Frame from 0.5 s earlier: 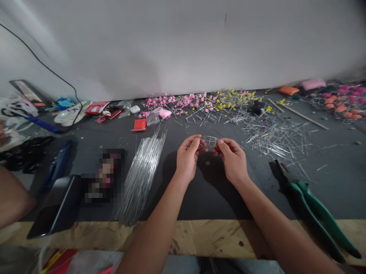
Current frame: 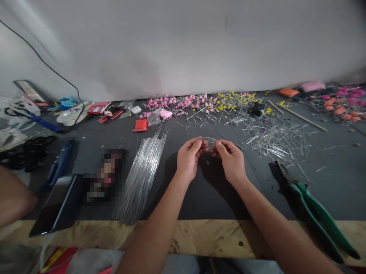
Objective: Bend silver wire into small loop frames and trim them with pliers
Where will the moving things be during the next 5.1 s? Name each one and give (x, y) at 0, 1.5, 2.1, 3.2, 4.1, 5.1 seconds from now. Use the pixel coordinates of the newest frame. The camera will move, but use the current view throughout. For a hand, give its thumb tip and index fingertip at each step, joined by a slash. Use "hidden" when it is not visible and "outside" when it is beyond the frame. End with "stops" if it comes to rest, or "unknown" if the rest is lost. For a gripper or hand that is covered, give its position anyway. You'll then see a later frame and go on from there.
right hand: (218, 143)/(216, 143) (218, 144)/(216, 143) (219, 144)/(216, 144) (218, 144)/(215, 144) (217, 145)/(216, 147) (211, 146)/(210, 145)

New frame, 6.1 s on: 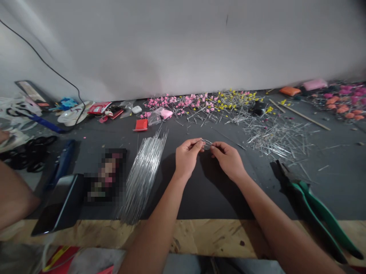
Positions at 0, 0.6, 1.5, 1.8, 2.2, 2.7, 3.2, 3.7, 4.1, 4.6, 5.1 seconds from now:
left hand: (203, 142)/(203, 139) (202, 141)/(201, 138) (203, 142)/(202, 139) (202, 141)/(202, 139) (202, 141)/(201, 138) (202, 141)/(201, 138) (201, 140)/(200, 137) (201, 141)/(200, 137) (202, 141)/(202, 138) (202, 142)/(201, 138) (210, 148)/(210, 147)

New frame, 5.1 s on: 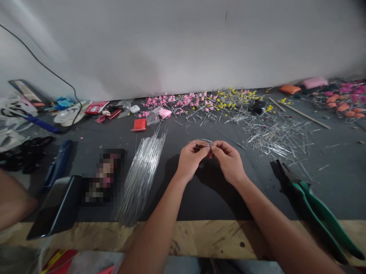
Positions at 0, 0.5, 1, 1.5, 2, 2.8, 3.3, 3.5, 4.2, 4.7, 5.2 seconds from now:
left hand: (209, 148)/(210, 147) (209, 149)/(208, 147) (208, 149)/(208, 148) (209, 149)/(210, 150) (198, 139)/(199, 139) (200, 146)/(197, 139) (205, 152)/(206, 146) (204, 152)/(206, 147) (208, 150)/(206, 144) (207, 150)/(208, 150) (210, 148)/(211, 151)

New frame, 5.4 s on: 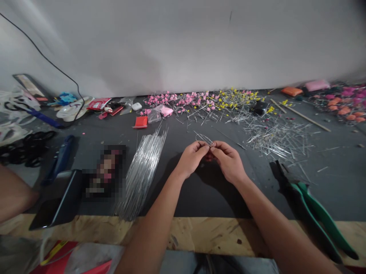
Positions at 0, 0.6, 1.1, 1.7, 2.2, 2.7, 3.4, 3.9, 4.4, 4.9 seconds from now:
small silver wire frame: (205, 139) (203, 139) (203, 138) (204, 142) (206, 145) (205, 144) (205, 141) (206, 148) stops
left hand: (210, 146)/(210, 149) (209, 146)/(208, 148) (209, 147)/(208, 148) (206, 148)/(197, 127) (207, 153)/(211, 144) (207, 152)/(209, 140) (199, 138)/(198, 136) (202, 144)/(202, 141) (204, 144)/(204, 144) (205, 144)/(204, 144)
right hand: (211, 149)/(211, 147) (211, 149)/(210, 148) (211, 148)/(210, 147) (212, 145)/(211, 148) (210, 149)/(208, 152) (210, 148)/(209, 151) (212, 145)/(210, 146) (211, 157)/(211, 159) stops

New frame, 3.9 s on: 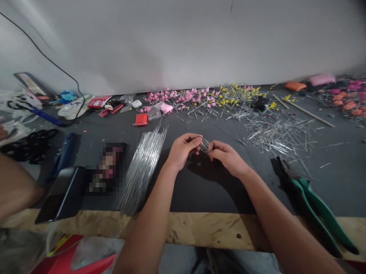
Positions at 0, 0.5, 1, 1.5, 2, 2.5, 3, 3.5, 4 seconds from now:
small silver wire frame: (205, 145) (207, 147) (207, 147) (207, 149) (207, 148) (208, 148) (209, 143) (211, 144) (217, 144)
left hand: (202, 140)/(202, 138) (204, 141)/(203, 140) (205, 141)/(204, 141) (205, 142)/(205, 141) (205, 142)/(205, 141) (206, 143)/(206, 143) (206, 140)/(206, 139) (209, 142)/(209, 140) (214, 145)/(216, 142)
right hand: (211, 154)/(210, 155) (211, 156)/(211, 157) (211, 153)/(212, 156) (210, 155)/(212, 157) (210, 154)/(212, 155) (212, 159)/(213, 157) (210, 149)/(213, 150) (212, 149)/(215, 150) (217, 149)/(220, 149)

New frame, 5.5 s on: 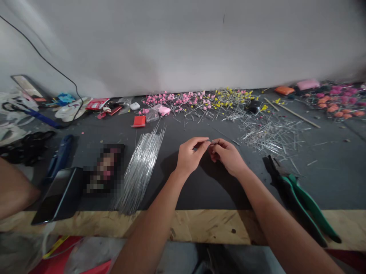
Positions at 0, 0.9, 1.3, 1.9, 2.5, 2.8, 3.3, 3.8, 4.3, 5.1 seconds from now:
small silver wire frame: (210, 143) (205, 144) (204, 142) (206, 144) (208, 145) (206, 144) stops
left hand: (208, 144)/(208, 140) (201, 140)/(199, 136) (198, 138)/(199, 136) (203, 141)/(202, 138) (207, 143)/(207, 141) (204, 141)/(204, 139) (203, 140)/(202, 137) (200, 138)/(200, 139) stops
right hand: (211, 146)/(211, 147) (208, 149)/(209, 150) (208, 148)/(208, 149) (209, 149)/(210, 148) (211, 149)/(210, 148) (209, 147)/(209, 149) (209, 148)/(210, 147) (206, 155)/(209, 153) stops

